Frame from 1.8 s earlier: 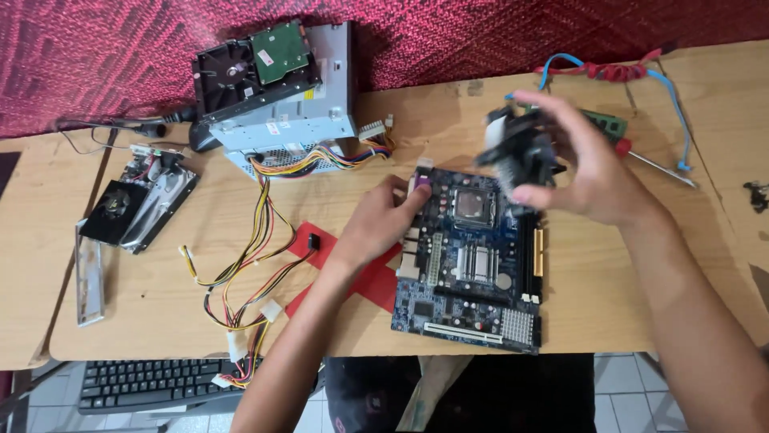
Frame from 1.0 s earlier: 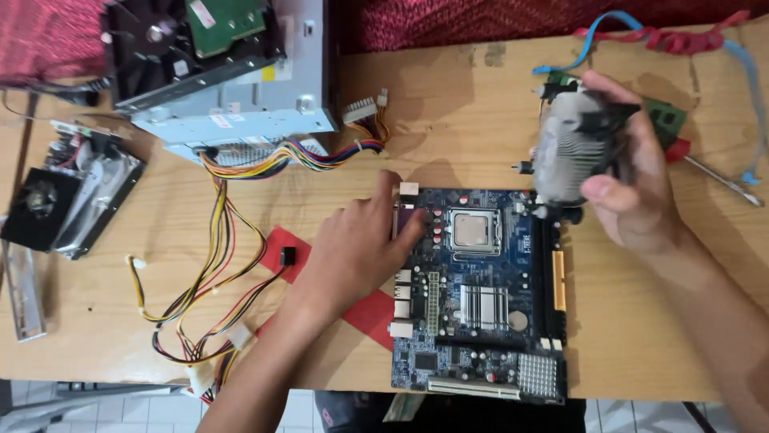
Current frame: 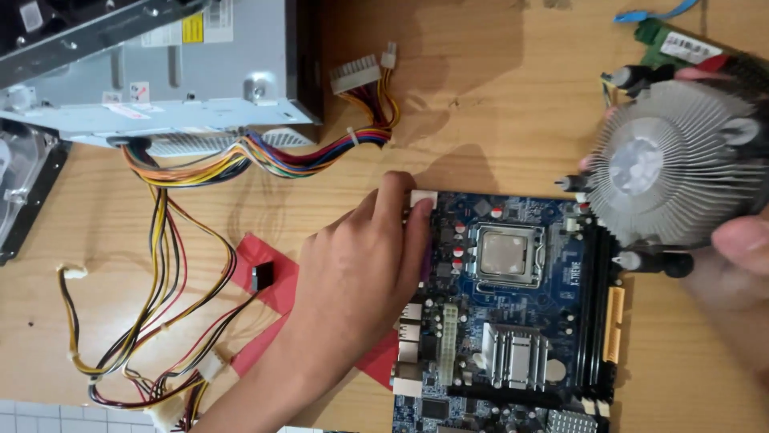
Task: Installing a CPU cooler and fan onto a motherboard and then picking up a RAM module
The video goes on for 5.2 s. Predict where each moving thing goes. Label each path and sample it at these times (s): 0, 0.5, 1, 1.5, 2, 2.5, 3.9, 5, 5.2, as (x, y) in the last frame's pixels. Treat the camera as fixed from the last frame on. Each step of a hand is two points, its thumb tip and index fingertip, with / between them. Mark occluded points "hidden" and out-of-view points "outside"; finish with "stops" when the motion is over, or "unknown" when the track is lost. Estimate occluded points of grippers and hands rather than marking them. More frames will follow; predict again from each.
Intel CPU cooler with black fan: hidden hidden hidden (649, 180) (712, 133) (683, 156) (561, 216) (556, 213) (555, 213)
blue motherboard: (507, 331) (507, 331) (507, 331) (507, 331) (478, 352) (472, 361) (483, 328) stops
left hand: (428, 207)/(404, 209) (426, 206)/(401, 207) (430, 211)/(412, 201) (441, 225)/(423, 205) (461, 279)/(503, 203) (474, 279)/(515, 232) (497, 274)/(475, 157) (498, 280)/(475, 162) (499, 282)/(475, 164)

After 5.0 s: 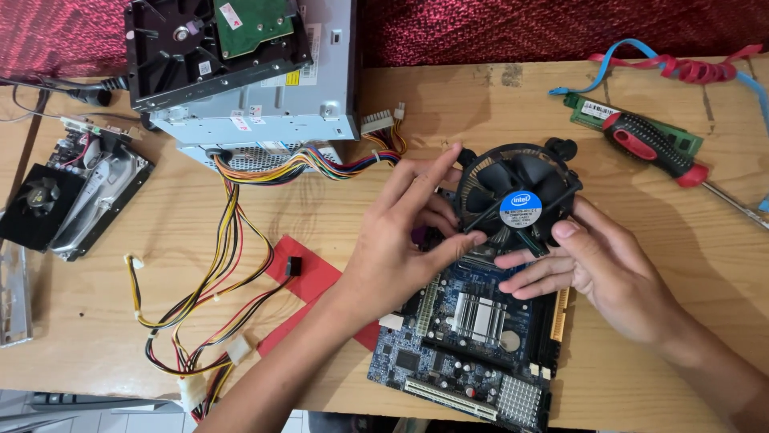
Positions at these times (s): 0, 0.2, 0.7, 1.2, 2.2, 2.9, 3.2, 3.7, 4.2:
Intel CPU cooler with black fan: (515, 195) (515, 195) (516, 197) (521, 200) (513, 191) (531, 263) (553, 265) (520, 245) (508, 248)
blue motherboard: (473, 306) (473, 306) (473, 306) (473, 306) (473, 306) (473, 306) (473, 306) (473, 306) (487, 318)
left hand: (480, 239)/(459, 150) (480, 240)/(459, 151) (480, 240)/(460, 152) (480, 244)/(459, 156) (506, 257)/(457, 138) (496, 325)/(537, 200) (508, 322)/(551, 182) (430, 191)/(451, 166) (429, 221)/(427, 187)
right hand: (561, 226)/(522, 203) (560, 227)/(523, 205) (558, 229)/(524, 200) (555, 246)/(532, 202) (529, 285)/(534, 188) (591, 341)/(600, 232) (538, 349)/(546, 198) (512, 298)/(511, 184) (519, 303)/(507, 226)

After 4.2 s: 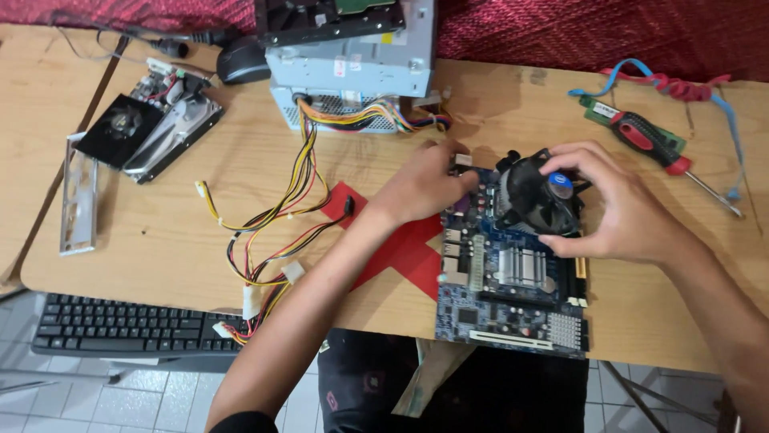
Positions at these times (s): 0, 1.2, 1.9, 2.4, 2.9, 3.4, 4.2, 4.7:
Intel CPU cooler with black fan: (541, 196) (527, 199) (526, 193) (533, 172) (564, 146) (604, 137) (749, 51) (593, 123)
left hand: (473, 176)/(467, 154) (472, 166)/(466, 184) (473, 164)/(489, 168) (472, 165)/(477, 177) (476, 182)/(465, 159) (473, 190)/(466, 163) (472, 186)/(466, 164) (517, 110)/(531, 83)
right hand: (545, 243)/(541, 177) (534, 249)/(522, 183) (541, 235)/(525, 168) (549, 197)/(527, 145) (594, 156)/(568, 120) (617, 166)/(607, 104) (715, 83)/outside (639, 147)/(584, 85)

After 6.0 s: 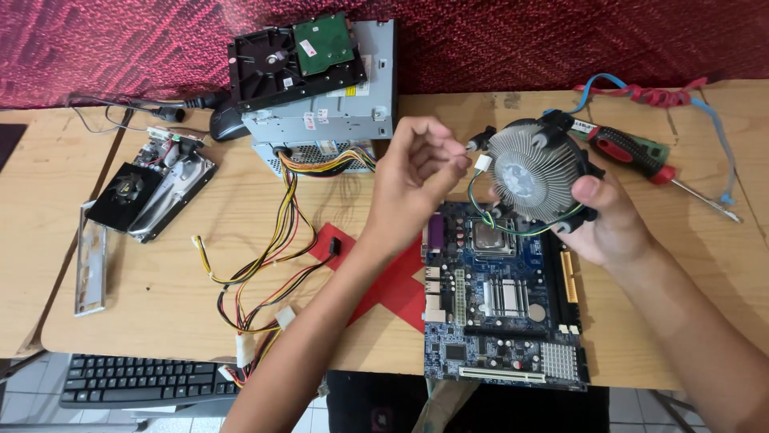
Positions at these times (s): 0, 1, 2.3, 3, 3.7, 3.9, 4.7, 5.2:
Intel CPU cooler with black fan: (536, 171) (519, 197) (522, 195) (526, 163) (522, 165) (523, 168) (524, 170) (553, 149)
left hand: (462, 162)/(447, 142) (455, 178)/(453, 165) (455, 171)/(467, 154) (479, 181)/(487, 154) (472, 181)/(480, 158) (477, 183)/(481, 169) (478, 186)/(477, 174) (540, 232)/(537, 210)
right hand: (574, 185)/(512, 146) (532, 248)/(526, 166) (538, 238)/(529, 162) (526, 200)/(537, 135) (514, 205)/(536, 136) (517, 210)/(536, 138) (532, 206)/(531, 145) (572, 181)/(573, 126)

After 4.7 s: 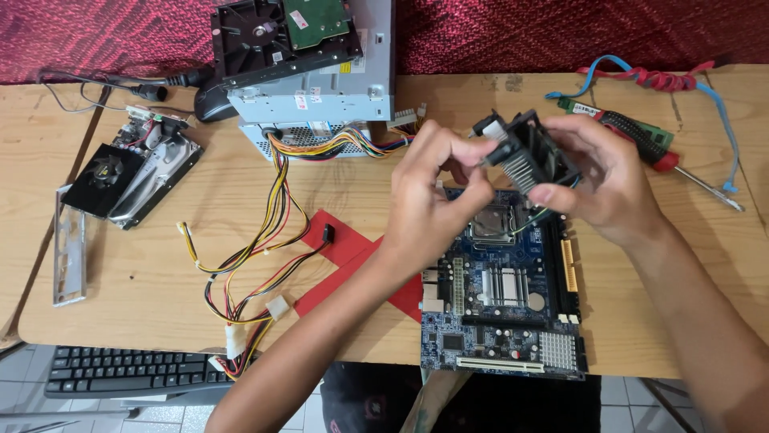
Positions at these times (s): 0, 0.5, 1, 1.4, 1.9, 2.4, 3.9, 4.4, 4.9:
Intel CPU cooler with black fan: (530, 156) (560, 135) (578, 130) (592, 131) (576, 131) (576, 128) (566, 158) (575, 149) (538, 210)
left hand: (482, 172)/(481, 159) (546, 221)/(544, 198) (546, 216)/(541, 207) (530, 196)/(523, 175) (502, 181)/(506, 167) (503, 182)/(503, 175) (520, 222)/(510, 225) (470, 230)/(473, 241) (524, 163)/(518, 177)
right hand: (537, 195)/(536, 130) (580, 168)/(581, 110) (576, 186)/(612, 106) (601, 187)/(607, 97) (623, 154)/(553, 97) (636, 143)/(552, 98) (563, 229)/(581, 133) (552, 212)/(592, 133) (548, 249)/(531, 182)

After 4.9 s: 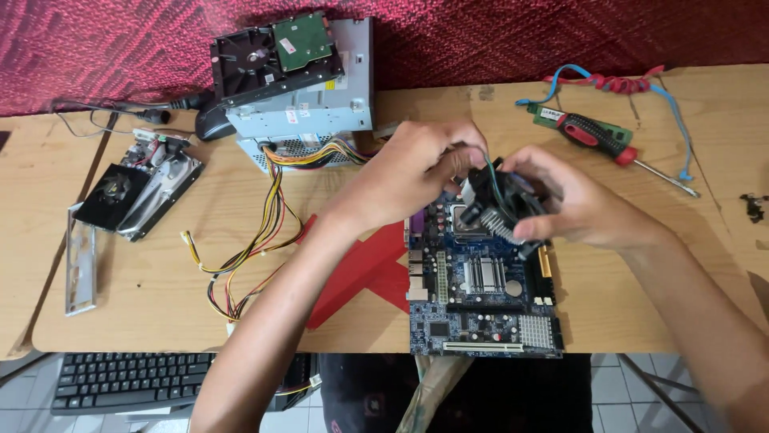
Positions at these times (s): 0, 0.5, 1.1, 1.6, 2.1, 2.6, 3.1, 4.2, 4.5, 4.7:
Intel CPU cooler with black fan: (505, 202) (507, 195) (476, 207) (472, 208) (474, 211) (475, 212) (475, 212) (475, 223) (487, 220) (484, 219)
blue motherboard: (482, 271) (482, 271) (482, 271) (482, 271) (482, 271) (482, 271) (482, 273) (485, 289) (487, 279) (487, 280)
left hand: (482, 158)/(479, 170) (461, 171)/(469, 164) (416, 173)/(439, 171) (432, 172)/(434, 171) (442, 182)/(439, 186) (440, 184)/(438, 183) (442, 184)/(441, 192) (454, 189)/(453, 199) (453, 189)/(461, 190) (454, 186)/(459, 183)
right hand: (515, 235)/(500, 179) (500, 245)/(487, 154) (471, 252)/(453, 168) (467, 255)/(448, 174) (469, 255)/(451, 175) (504, 220)/(504, 151) (525, 186)/(514, 179) (513, 182)/(512, 174) (514, 189)/(501, 181) (508, 177)/(501, 168)

